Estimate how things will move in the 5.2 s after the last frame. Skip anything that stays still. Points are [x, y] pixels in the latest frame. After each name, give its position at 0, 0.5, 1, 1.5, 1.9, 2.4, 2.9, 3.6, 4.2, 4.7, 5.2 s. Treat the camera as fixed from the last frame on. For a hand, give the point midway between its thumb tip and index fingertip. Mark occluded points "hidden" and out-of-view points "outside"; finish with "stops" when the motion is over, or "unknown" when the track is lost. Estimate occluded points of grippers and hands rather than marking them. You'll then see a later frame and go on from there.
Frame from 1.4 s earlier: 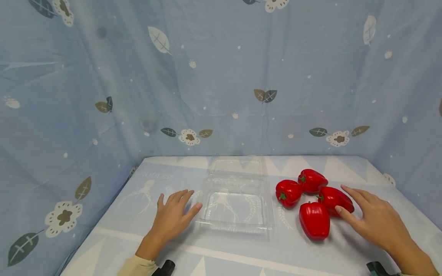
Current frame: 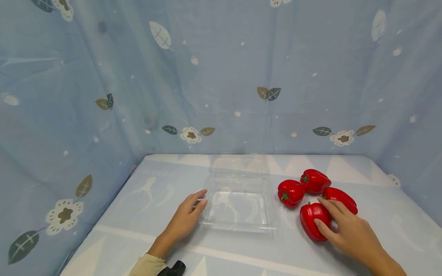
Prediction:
red bell pepper: [315, 222] [314, 222] [311, 224] [308, 213] [306, 196] [298, 182] [289, 176] [278, 176] [271, 181] [268, 182] [265, 182]
right hand: [316, 216] [314, 218] [310, 217] [308, 205] [308, 189] [302, 174] [291, 166] [279, 166] [272, 171] [270, 172] [266, 178]

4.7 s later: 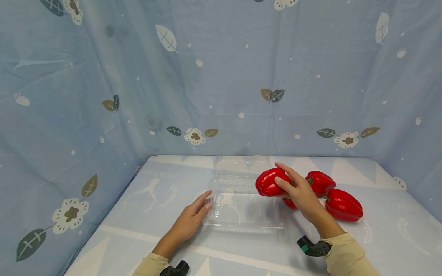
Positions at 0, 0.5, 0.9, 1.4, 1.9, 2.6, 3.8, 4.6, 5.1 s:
red bell pepper: [272, 182] [269, 183] [266, 185] [262, 185] [261, 184] [258, 185] [258, 189] [257, 192] [257, 193]
right hand: [274, 172] [270, 178] [266, 183] [263, 182] [258, 178] [256, 184] [257, 187] [256, 189] [256, 192]

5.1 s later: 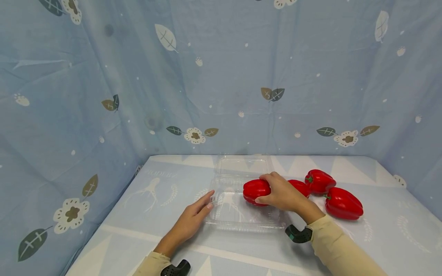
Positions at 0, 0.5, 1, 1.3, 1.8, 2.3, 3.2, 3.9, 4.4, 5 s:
right hand: [257, 191] [257, 191] [257, 192] [257, 192] [257, 192] [258, 190] [292, 181] [293, 187] stops

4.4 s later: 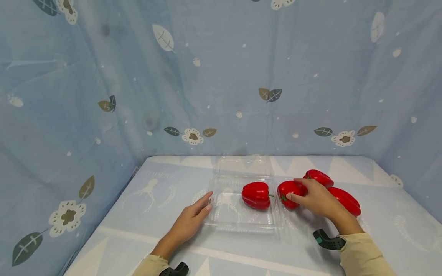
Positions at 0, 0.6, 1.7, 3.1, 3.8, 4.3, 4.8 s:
red bell pepper: [291, 194] [292, 193] [293, 190] [290, 176] [287, 176] [283, 179] [282, 181]
right hand: [290, 190] [291, 190] [291, 187] [293, 171] [291, 168] [288, 170] [285, 172]

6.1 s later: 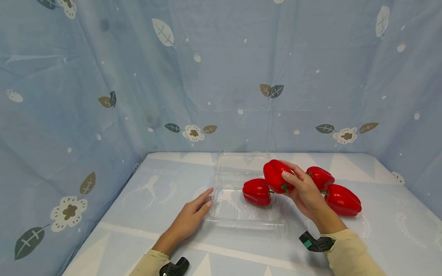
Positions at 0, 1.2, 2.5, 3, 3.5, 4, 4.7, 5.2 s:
red bell pepper: [278, 176] [250, 167] [232, 179] [231, 182] [230, 184] [228, 187] stops
right hand: [281, 167] [250, 164] [232, 177] [229, 180] [227, 183] [225, 186] stops

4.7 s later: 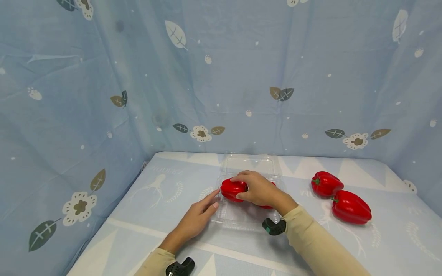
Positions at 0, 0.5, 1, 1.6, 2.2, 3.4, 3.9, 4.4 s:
right hand: [231, 189] [232, 190] [234, 189] [236, 188] [256, 181] [263, 193] stops

